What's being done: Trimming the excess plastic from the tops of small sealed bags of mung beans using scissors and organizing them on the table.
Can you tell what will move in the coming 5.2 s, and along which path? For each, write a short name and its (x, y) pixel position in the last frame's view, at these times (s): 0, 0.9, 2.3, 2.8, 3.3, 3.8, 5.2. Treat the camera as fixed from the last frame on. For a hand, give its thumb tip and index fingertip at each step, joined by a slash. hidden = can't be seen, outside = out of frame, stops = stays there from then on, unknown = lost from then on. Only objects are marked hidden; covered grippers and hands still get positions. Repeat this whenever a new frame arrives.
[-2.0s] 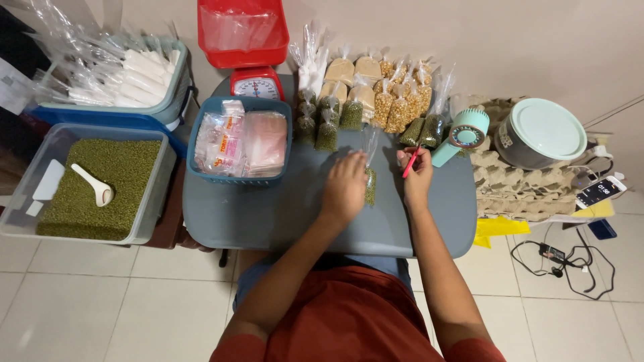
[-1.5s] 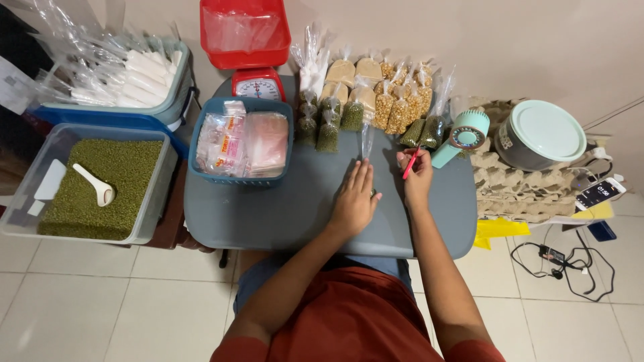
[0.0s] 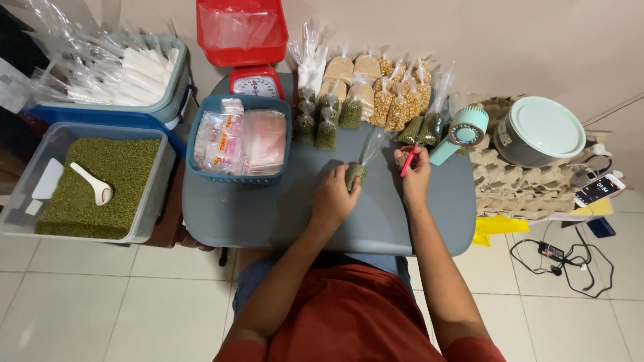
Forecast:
red-handled scissors: (409, 160) (408, 161) (393, 158) (399, 137) (405, 107) (410, 135) (395, 170)
small bag of mung beans: (355, 176) (349, 178) (367, 194) stops
left hand: (357, 182)/(347, 169) (368, 186)/(354, 157) (365, 172)/(376, 171) (369, 177)/(378, 178) (368, 181)/(377, 182) (371, 179)/(379, 171) (362, 176)/(379, 156)
right hand: (396, 148)/(405, 148) (395, 149)/(405, 149) (372, 162)/(382, 156) (375, 144)/(385, 140) (382, 114)/(389, 113) (403, 141)/(407, 138) (401, 179)/(400, 175)

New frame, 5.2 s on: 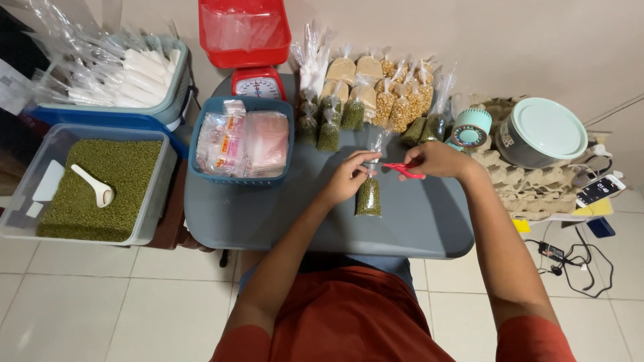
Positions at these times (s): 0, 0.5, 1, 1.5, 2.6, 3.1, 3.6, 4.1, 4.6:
red-handled scissors: (396, 168) (399, 167) (395, 158) (396, 158) (398, 156) stops
small bag of mung beans: (368, 195) (368, 196) (368, 193) (368, 193) (368, 193) (368, 188) (364, 184) (364, 181) (358, 180)
clear plastic bag-top scrap: (378, 144) (378, 143) (354, 107) (257, 0) hidden hidden hidden hidden hidden
left hand: (364, 174)/(380, 154) (364, 175)/(381, 154) (352, 131)/(356, 130) (253, 8)/outside (300, 32)/(305, 4) (391, 208)/(382, 172) (367, 208)/(375, 177) (366, 191)/(363, 168) (351, 175)/(355, 156)
right hand: (403, 176)/(402, 172) (406, 176)/(403, 174) (390, 168)/(392, 161) (388, 164)/(392, 162) stops

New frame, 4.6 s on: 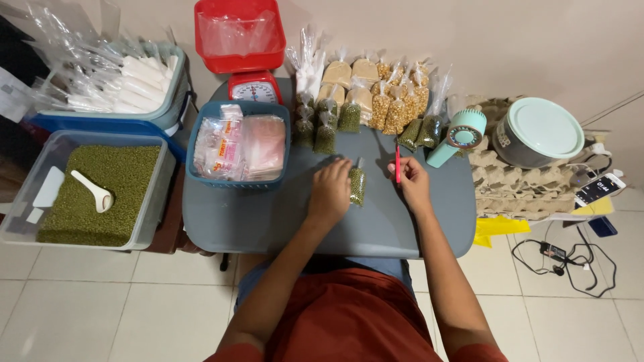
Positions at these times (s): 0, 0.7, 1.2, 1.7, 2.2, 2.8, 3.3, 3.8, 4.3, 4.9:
red-handled scissors: (397, 160) (397, 159) (397, 160) (398, 160) (399, 159) (399, 159) (398, 159) (413, 161) stops
small bag of mung beans: (355, 185) (355, 187) (359, 185) (362, 152) (354, 119) (352, 124) stops
small bag of mung beans: (410, 134) (410, 134) (410, 134) (410, 134) (410, 134) (410, 134) (410, 134) (410, 130) (406, 134) (383, 156)
left hand: (348, 181)/(351, 162) (373, 193)/(360, 164) (370, 191)/(351, 173) (370, 161)/(362, 144) (358, 125)/(354, 108) (352, 132)/(346, 113) (367, 123)/(366, 97) (398, 156)/(407, 141) (395, 157)/(410, 143) (379, 183)/(386, 168)
right hand: (387, 165)/(392, 164) (387, 164)/(391, 163) (387, 164)/(392, 163) (389, 164)/(392, 163) (389, 164)/(392, 164) (387, 164)/(392, 162) (388, 164)/(392, 163) (402, 161)/(406, 163) (404, 159)/(406, 162) (406, 156)/(408, 161)

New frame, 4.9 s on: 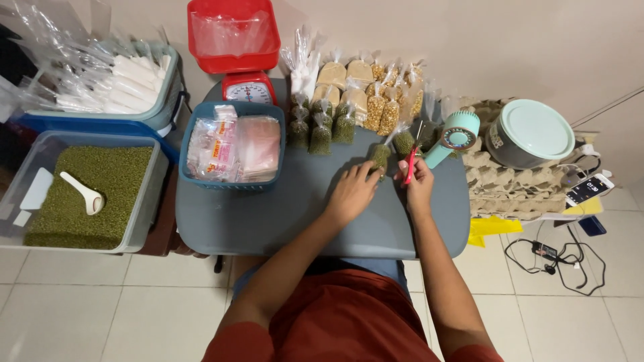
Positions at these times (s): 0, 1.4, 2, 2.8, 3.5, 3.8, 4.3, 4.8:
red-handled scissors: (412, 161) (401, 167) (378, 165) (390, 146) (390, 127) (389, 126) (402, 141) (400, 159)
small bag of mung beans: (378, 159) (359, 198) (361, 205) (357, 208) (355, 208) (355, 208) (355, 201) (360, 197)
left hand: (374, 186)/(380, 170) (367, 206)/(363, 178) (370, 195)/(368, 185) (363, 185)/(362, 190) (360, 183)/(363, 190) (359, 181)/(364, 189) (365, 195)/(363, 180) (363, 208)/(361, 182)
right hand: (401, 159)/(403, 164) (379, 171)/(388, 169) (354, 170)/(365, 165) (366, 150)/(376, 146) (363, 133)/(377, 129) (364, 133)/(379, 128) (385, 138)/(399, 137) (384, 158)/(391, 155)

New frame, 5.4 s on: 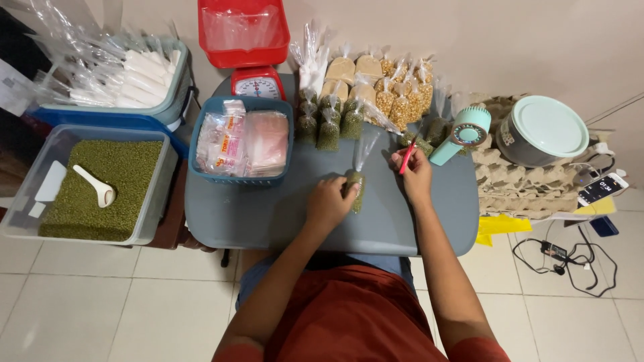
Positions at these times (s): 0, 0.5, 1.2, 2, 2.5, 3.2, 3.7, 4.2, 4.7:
red-handled scissors: (408, 156) (407, 155) (406, 155) (405, 156) (408, 158) (401, 135) (405, 124) (402, 119) (394, 118)
small bag of mung beans: (354, 190) (352, 189) (358, 191) (360, 196) (371, 195) (372, 200) stops
left hand: (358, 189)/(346, 182) (368, 194)/(371, 165) (382, 202)/(368, 172) (368, 173)/(371, 176) (369, 178)/(376, 168) (372, 184)/(377, 176) (371, 184)/(377, 175) (372, 182)/(379, 178) (373, 183)/(379, 180)
right hand: (392, 152)/(400, 151) (392, 153)/(399, 150) (391, 154)/(398, 151) (390, 154)/(396, 152) (381, 164)/(393, 156) (374, 141)/(389, 137) (378, 127)/(392, 124) (378, 122)/(394, 119) (371, 127)/(386, 120)

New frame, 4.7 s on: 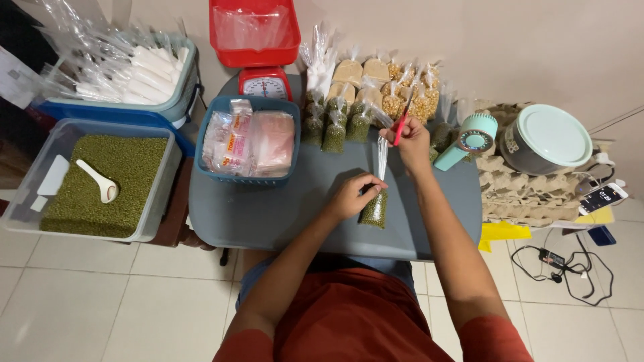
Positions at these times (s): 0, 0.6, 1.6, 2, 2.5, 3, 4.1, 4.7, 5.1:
red-handled scissors: (402, 123) (415, 162) (404, 175) (407, 177) (397, 162) (398, 162) (398, 160) (409, 157) (411, 158)
clear plastic bag-top scrap: hidden hidden (383, 152) (383, 152) (360, 125) (284, 15) hidden hidden hidden
left hand: (380, 187)/(386, 184) (371, 185)/(383, 166) (371, 182)/(388, 165) (370, 182)/(388, 164) (361, 153)/(367, 147) (290, 45)/(291, 35) outside (408, 194)/(405, 161) (388, 207)/(393, 177)
right hand: (379, 131)/(394, 124) (414, 176)/(421, 166) (411, 187)/(412, 186) (415, 187)/(413, 187) (388, 170)/(394, 165) (390, 164)/(395, 167) (390, 165)/(395, 165) (400, 157)/(399, 160) (401, 156)/(400, 160)

